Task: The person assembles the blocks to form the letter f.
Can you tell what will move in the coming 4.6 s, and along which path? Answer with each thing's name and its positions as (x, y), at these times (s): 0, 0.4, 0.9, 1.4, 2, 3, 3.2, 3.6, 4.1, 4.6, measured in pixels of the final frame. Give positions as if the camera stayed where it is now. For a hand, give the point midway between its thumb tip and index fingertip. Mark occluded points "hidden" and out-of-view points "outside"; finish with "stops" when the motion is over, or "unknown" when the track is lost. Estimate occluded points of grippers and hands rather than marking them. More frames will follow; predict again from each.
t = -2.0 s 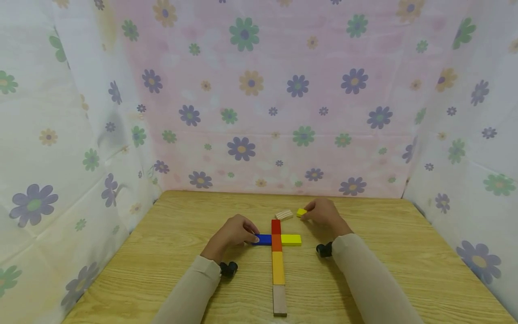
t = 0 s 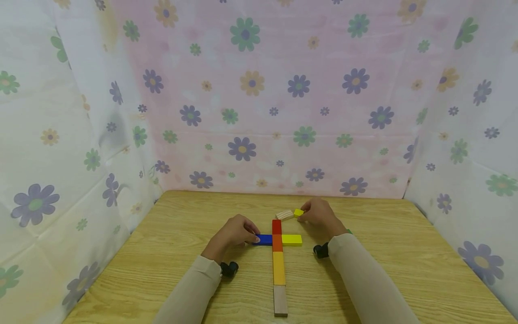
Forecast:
small green square block: hidden hidden hidden (347, 236) (347, 236) (345, 233) (345, 232) (343, 232) (334, 227) (322, 222)
right hand: (304, 215) (305, 216) (313, 215) (329, 217) (346, 226) (351, 234) (352, 235) (349, 234) (340, 228) (327, 223)

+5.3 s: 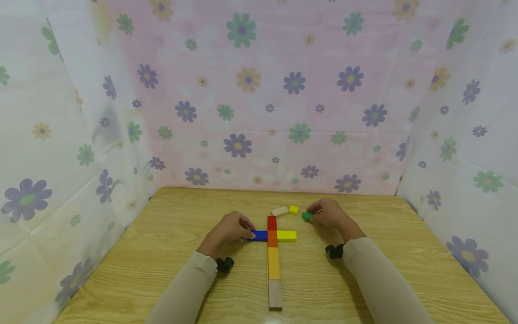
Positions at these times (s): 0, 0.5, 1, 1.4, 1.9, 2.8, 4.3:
right hand: (313, 216) (310, 216) (309, 215) (309, 215) (309, 215) (315, 216) (353, 242)

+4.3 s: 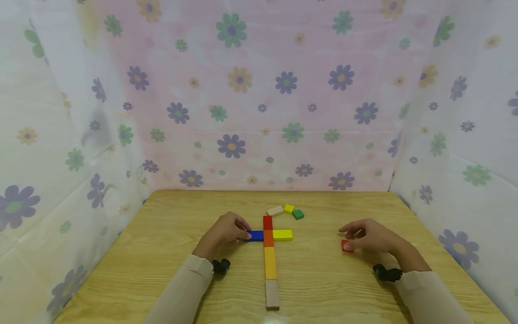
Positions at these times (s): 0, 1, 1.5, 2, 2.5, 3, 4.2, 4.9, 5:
small red square block: (347, 246) (346, 244) (345, 243) (343, 237) (337, 229) (325, 224) (308, 222) stops
right hand: (348, 239) (355, 247) (352, 244) (350, 239) (343, 230) (331, 226) (315, 224) stops

